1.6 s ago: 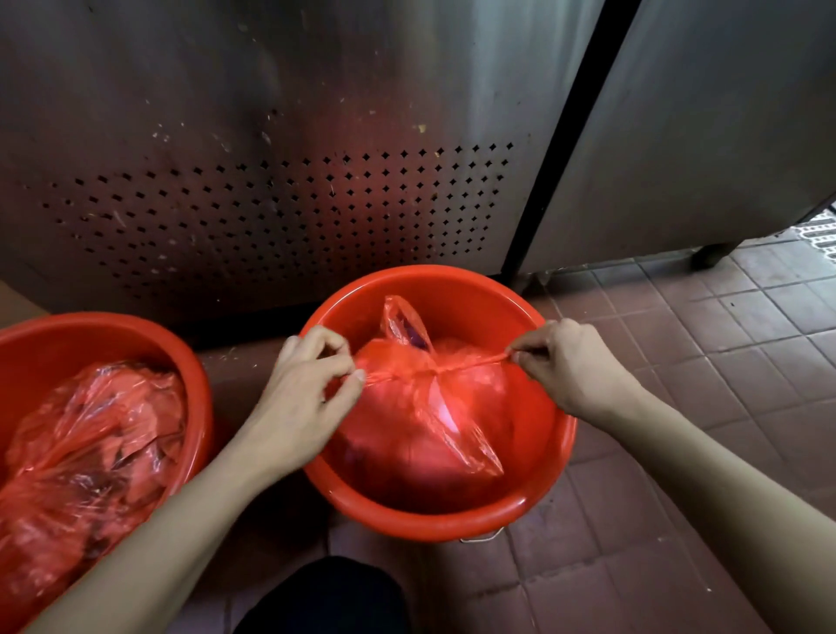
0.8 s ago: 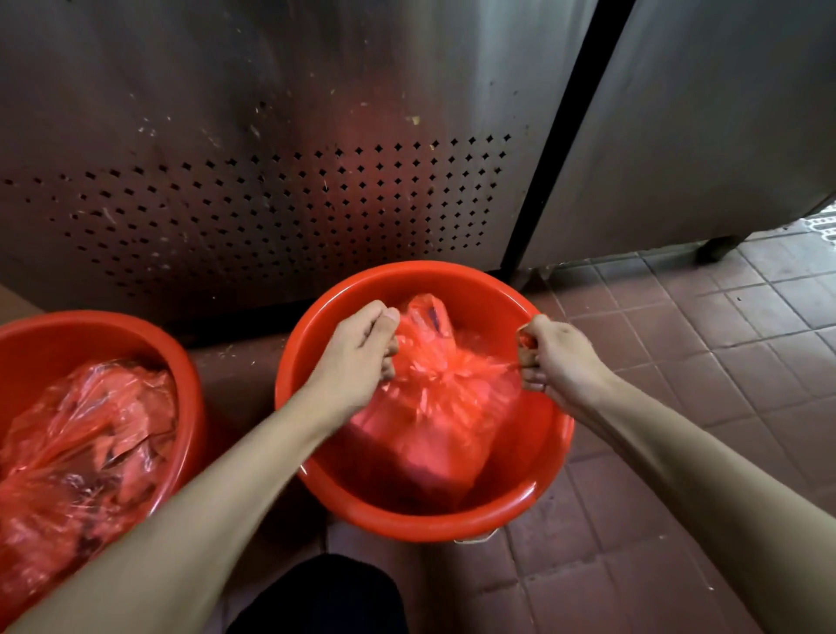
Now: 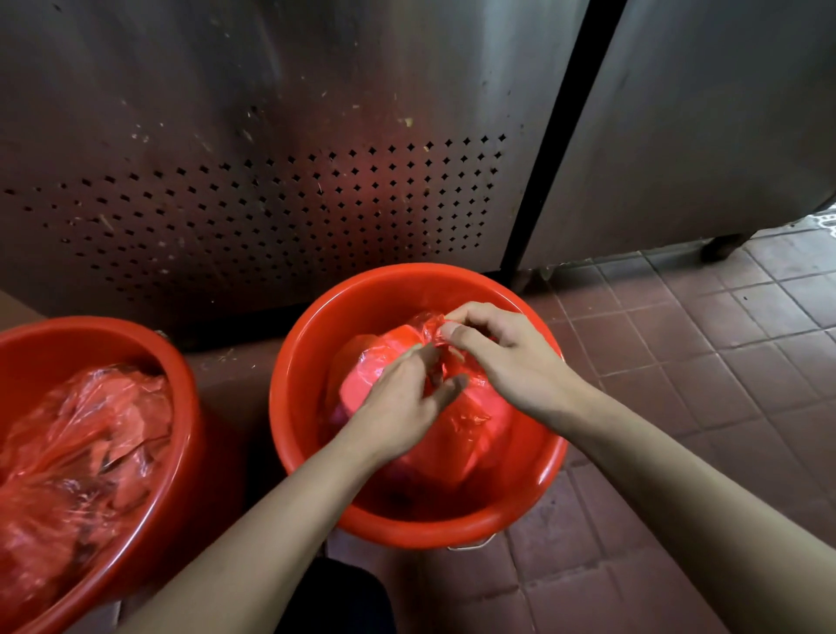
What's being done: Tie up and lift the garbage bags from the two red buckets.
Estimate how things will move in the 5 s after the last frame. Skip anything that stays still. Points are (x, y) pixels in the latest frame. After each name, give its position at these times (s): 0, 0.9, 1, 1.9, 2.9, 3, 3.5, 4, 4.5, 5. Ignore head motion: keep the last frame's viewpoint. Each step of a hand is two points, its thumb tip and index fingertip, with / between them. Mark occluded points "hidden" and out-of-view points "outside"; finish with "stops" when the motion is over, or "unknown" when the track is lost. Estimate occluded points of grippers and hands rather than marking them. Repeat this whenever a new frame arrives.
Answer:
red garbage bag with pink contents: (431, 412) (430, 419) (429, 418) (425, 418) (425, 415) (427, 417) (424, 414) (424, 413) (411, 402) (375, 398)
left hand: (462, 376)/(451, 373) (418, 344)/(424, 353) (419, 343)/(423, 348) (411, 387)/(413, 378) (405, 389)/(400, 395) (401, 390)/(395, 395) (392, 391)/(386, 395) (398, 397)/(393, 390) (305, 368)/(315, 364) outside/(14, 471)
right hand: (447, 328)/(436, 340) (462, 388)/(457, 370) (445, 386)/(445, 363) (436, 384)/(423, 370) (476, 368)/(472, 380) (482, 365)/(480, 377) (494, 363)/(497, 376) (490, 377)/(472, 366) (420, 335)/(429, 326) (393, 351)/(416, 365)

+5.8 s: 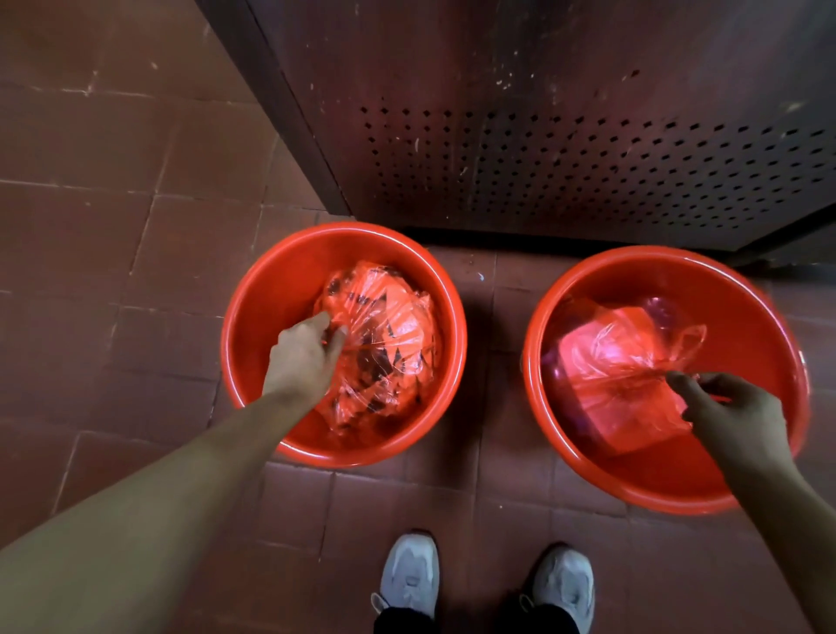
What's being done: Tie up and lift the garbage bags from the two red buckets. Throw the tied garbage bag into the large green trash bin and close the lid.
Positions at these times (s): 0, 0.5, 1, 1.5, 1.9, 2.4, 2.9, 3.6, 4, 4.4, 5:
red garbage bag with pink contents: (619, 376) (655, 382) (782, 404) outside outside hidden hidden hidden hidden hidden hidden
red garbage bag with dark-patterned scraps: (375, 346) (371, 347) (349, 358) (313, 413) (376, 341) hidden hidden hidden hidden hidden hidden
left hand: (344, 327)/(336, 341) (285, 322)/(291, 326) (200, 236)/(203, 284) unknown
right hand: (673, 369)/(674, 392) (777, 387)/(747, 392) outside outside outside unknown

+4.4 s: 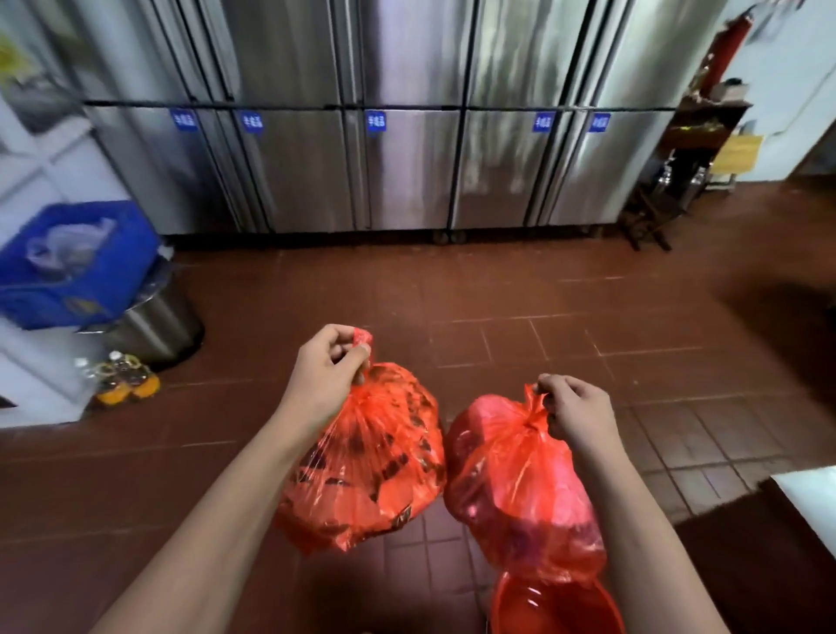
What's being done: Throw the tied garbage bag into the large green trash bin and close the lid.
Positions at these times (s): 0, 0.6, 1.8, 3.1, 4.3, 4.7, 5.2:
red garbage bag with pink contents: (522, 486) (323, 363) outside outside outside outside outside
red garbage bag with dark-patterned scraps: (366, 452) (166, 417) outside outside outside outside hidden
left hand: (361, 351)/(365, 347) (125, 324)/(126, 315) outside outside unknown
right hand: (542, 380)/(533, 394) (313, 277)/(305, 286) outside outside outside outside outside

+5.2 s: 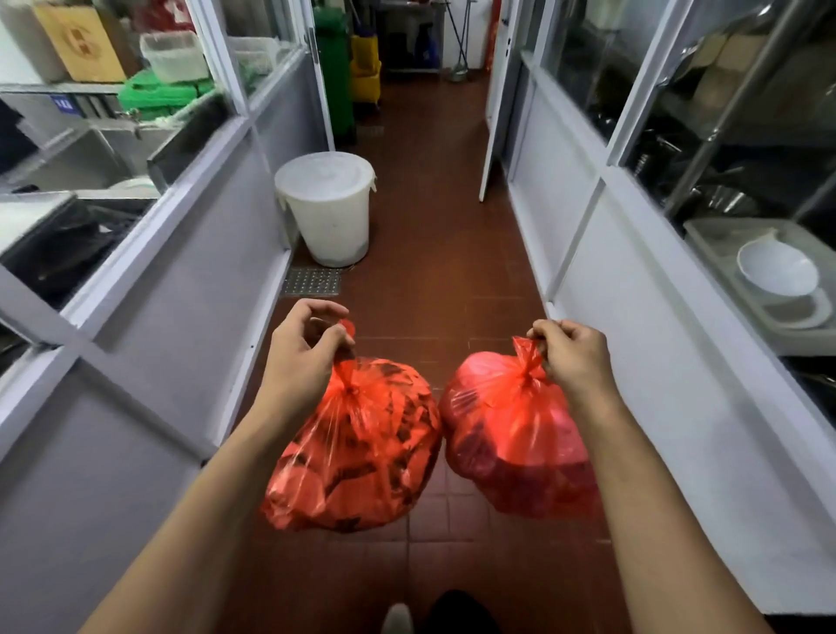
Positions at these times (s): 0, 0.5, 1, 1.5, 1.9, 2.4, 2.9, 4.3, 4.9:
red garbage bag with pink contents: (517, 433) (478, 296) (471, 195) (455, 143) (450, 112) (451, 77) (444, 62) (439, 24) (434, 14)
red garbage bag with dark-patterned scraps: (355, 443) (368, 285) (390, 190) (388, 134) (390, 102) (402, 68) (402, 51) (409, 18) (406, 6)
left hand: (337, 331)/(345, 316) (358, 212)/(364, 198) (373, 142)/(378, 132) (383, 93)/(386, 87) (389, 67)/(391, 61) (396, 40)/(397, 36) (399, 26)/(401, 23) (405, 2)/outside outside
right hand: (536, 327)/(528, 339) (489, 216)/(481, 223) (476, 148)/(472, 152) (462, 99)/(459, 108) (456, 70)/(453, 77) (453, 49)/(451, 52) (447, 35)/(445, 39) (437, 5)/(436, 6) outside

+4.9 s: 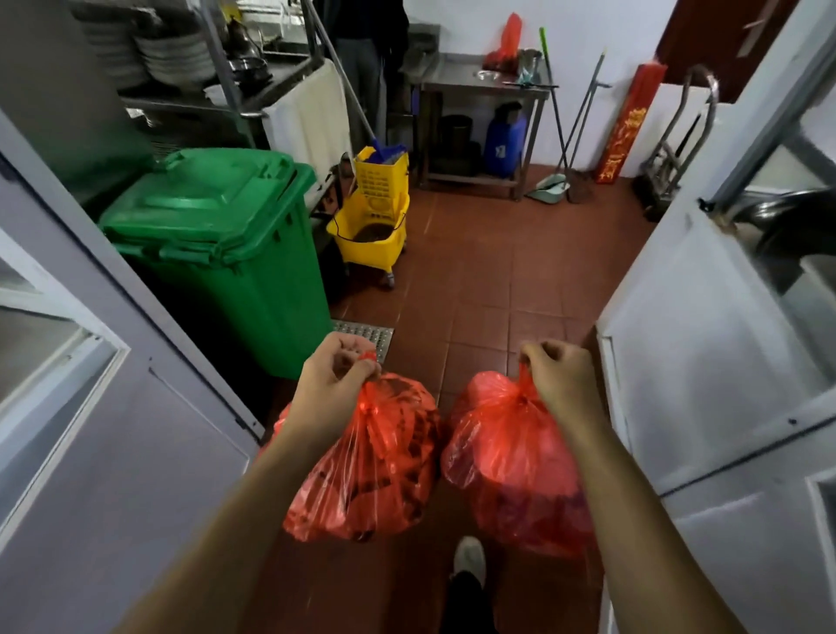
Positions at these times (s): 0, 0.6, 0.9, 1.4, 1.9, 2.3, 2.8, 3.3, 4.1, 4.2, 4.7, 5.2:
red garbage bag with pink contents: (515, 460) (508, 199) (480, 154) (442, 116) (419, 98) (400, 117) (381, 191) (375, 234) (373, 238) (376, 231) stops
red garbage bag with dark-patterned scraps: (362, 456) (426, 245) (420, 202) (397, 158) (393, 146) (386, 158) (375, 225) (372, 270) (372, 289) stops
left hand: (366, 357)/(373, 349) (400, 214)/(405, 203) (395, 190)/(397, 181) (384, 174)/(384, 166) (376, 178)/(375, 173) (372, 202)/(371, 197) (374, 264)/(371, 257) (371, 301)/(370, 297) (379, 318)/(379, 324) (377, 313)/(377, 318) (358, 245)/(358, 239) (325, 165)/(327, 160)
right hand: (523, 341)/(518, 358) (486, 209)/(484, 218) (464, 178)/(462, 185) (429, 158)/(429, 165) (403, 161)/(406, 168) (392, 186)/(396, 188) (380, 239)/(381, 242) (380, 273)/(381, 276) (380, 278)/(381, 280) (378, 275)/(378, 277) (354, 228)/(352, 227) (324, 159)/(323, 159)

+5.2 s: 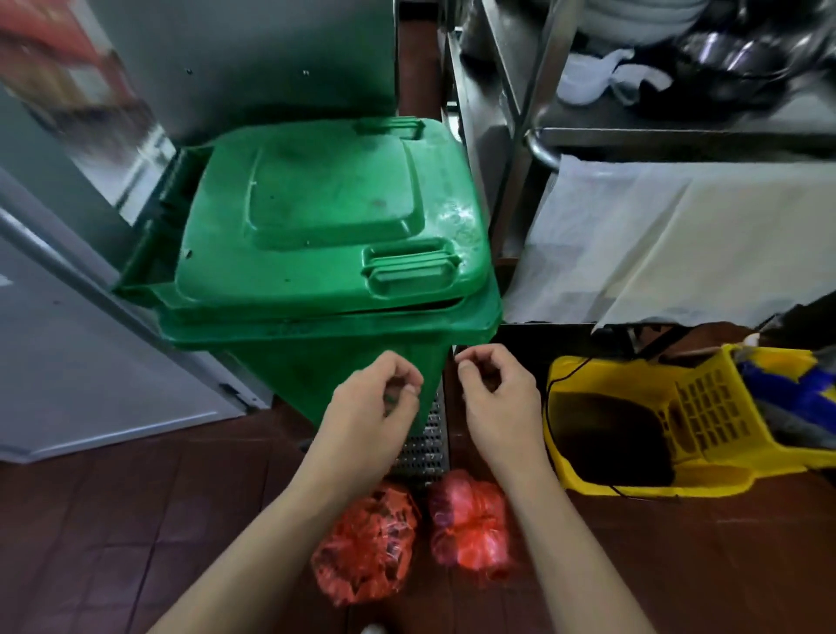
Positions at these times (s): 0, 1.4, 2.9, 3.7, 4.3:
green trash bin lid: (332, 209) (315, 214) outside (2, 82) outside
left hand: (408, 385)/(417, 385) (362, 232)/(393, 187) outside unknown
right hand: (464, 363)/(459, 362) (476, 181)/(491, 167) outside outside outside

